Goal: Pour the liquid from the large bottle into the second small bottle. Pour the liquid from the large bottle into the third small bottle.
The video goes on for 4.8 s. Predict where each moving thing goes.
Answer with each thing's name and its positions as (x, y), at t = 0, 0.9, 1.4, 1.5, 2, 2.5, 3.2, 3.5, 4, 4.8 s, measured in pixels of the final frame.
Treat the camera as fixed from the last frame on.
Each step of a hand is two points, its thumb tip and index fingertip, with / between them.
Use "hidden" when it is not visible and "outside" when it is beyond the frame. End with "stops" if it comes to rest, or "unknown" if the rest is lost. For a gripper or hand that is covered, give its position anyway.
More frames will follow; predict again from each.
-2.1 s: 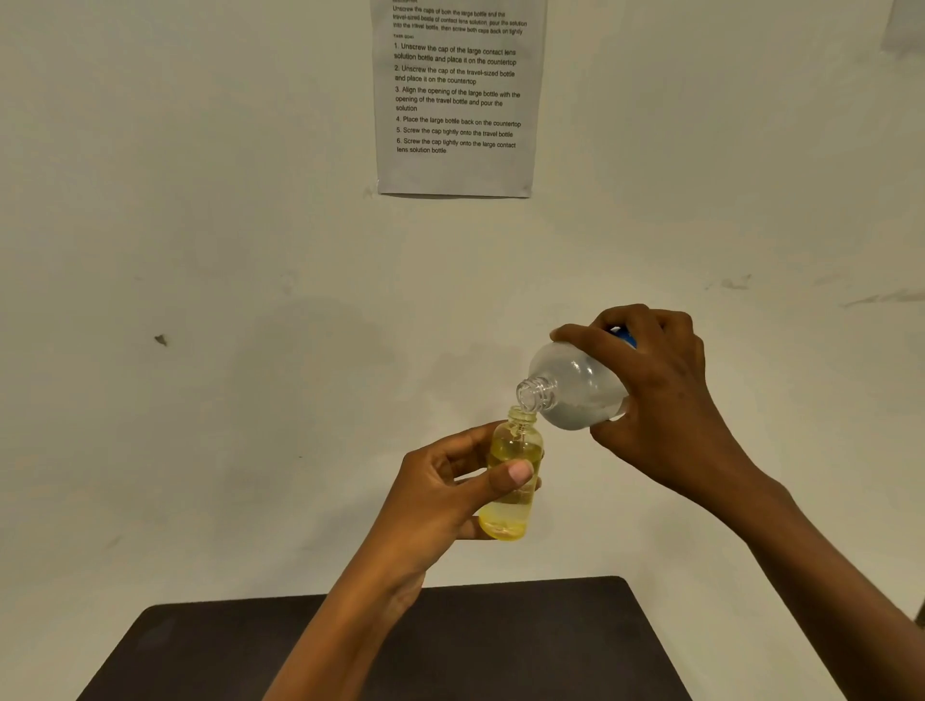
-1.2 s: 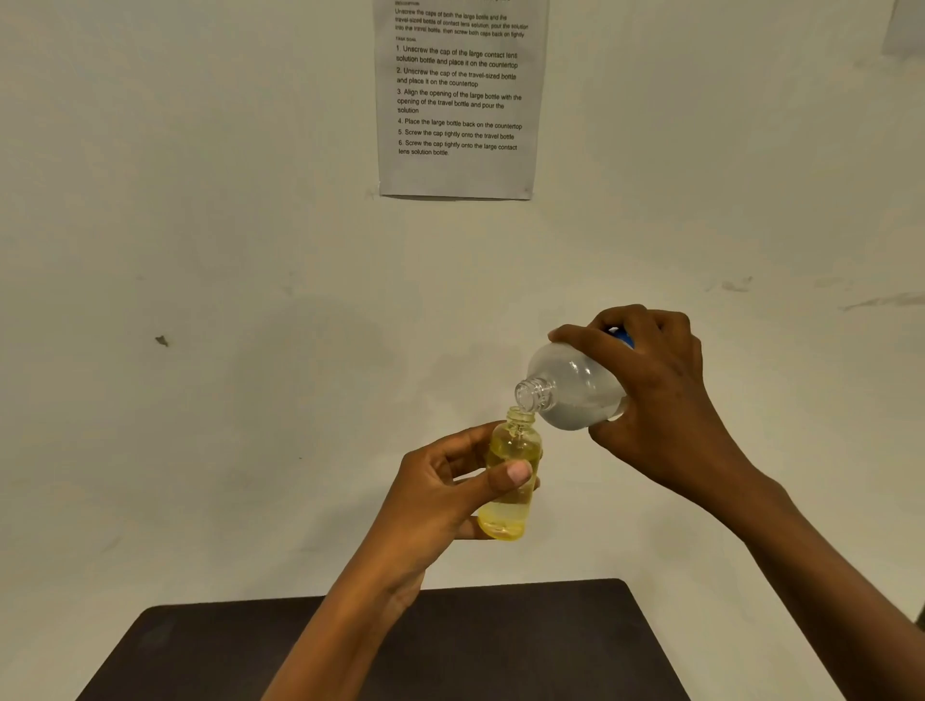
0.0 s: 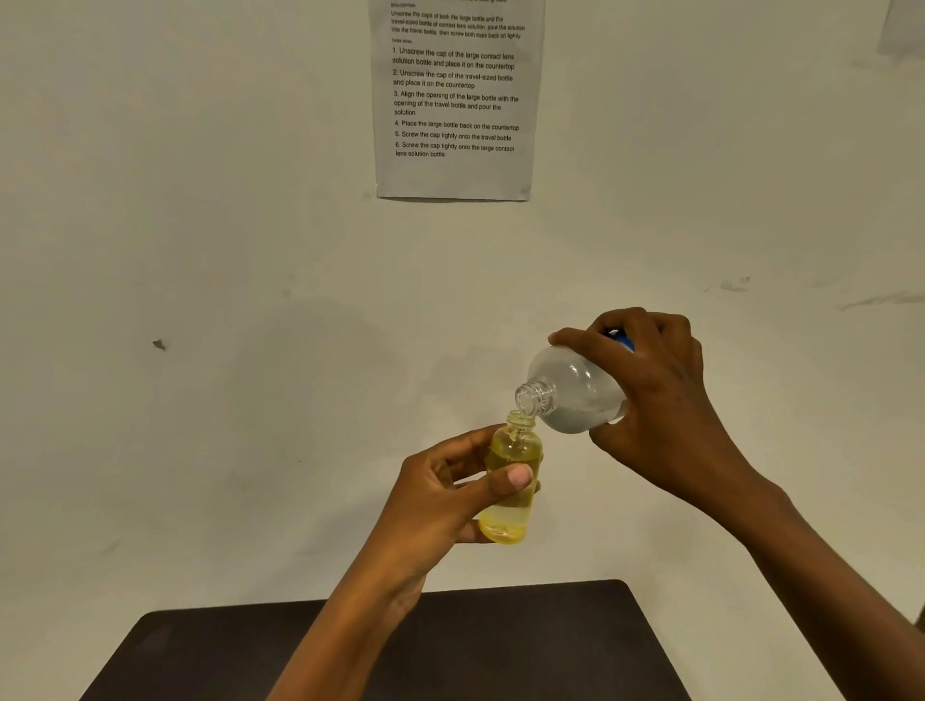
large clear plastic bottle: (584, 384) (584, 385) (586, 387) (586, 385) (584, 390) (583, 395) (571, 473) (569, 596) outside outside
small yellow bottle: (510, 481) (511, 483) (513, 483) (513, 483) (512, 485) (513, 487) (511, 545) (484, 653) outside outside
left hand: (528, 479)/(522, 433) (526, 479)/(522, 433) (527, 479)/(520, 435) (525, 479)/(521, 434) (524, 485)/(518, 437) (525, 486)/(517, 439) (540, 549)/(519, 501) (514, 660)/(490, 605) outside outside
right hand: (584, 418)/(557, 342) (583, 418)/(556, 342) (586, 417)/(555, 341) (586, 418)/(558, 341) (583, 422)/(556, 346) (585, 425)/(556, 351) (563, 512)/(555, 427) (545, 645)/(560, 551) outside outside

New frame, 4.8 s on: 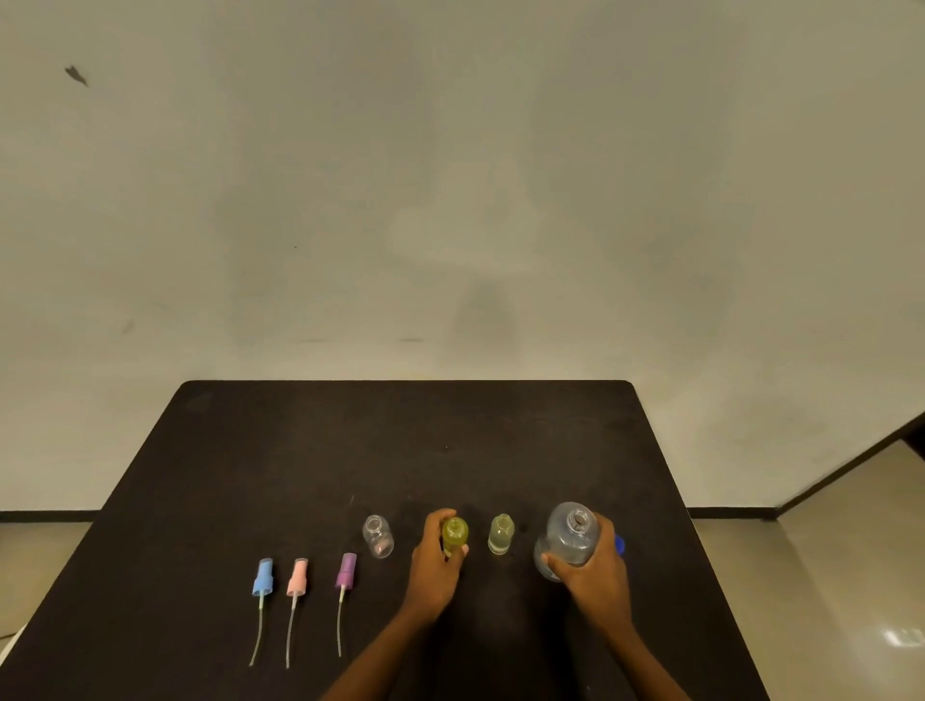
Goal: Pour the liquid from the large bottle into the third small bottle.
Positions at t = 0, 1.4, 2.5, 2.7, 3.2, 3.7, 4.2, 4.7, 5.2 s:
large clear plastic bottle: (568, 541) (569, 536) outside outside outside outside outside outside outside
small clear bottle: (377, 536) (387, 461) (638, 53) (649, 50) (641, 81) (632, 108) (634, 122) stops
left hand: (466, 549)/(459, 514) (399, 467)/(385, 449) (665, 78)/(650, 38) (670, 88)/(665, 42) (660, 119)/(667, 60) (644, 145)/(650, 81) (645, 155)/(649, 95) (649, 158)/(653, 102) (647, 154)/(653, 94)
right hand: (540, 562)/(580, 516) (543, 553)/(577, 509) (714, 109)/outside (725, 74)/outside (731, 69)/outside (749, 54)/outside (759, 51)/outside (767, 34)/outside (764, 41)/outside

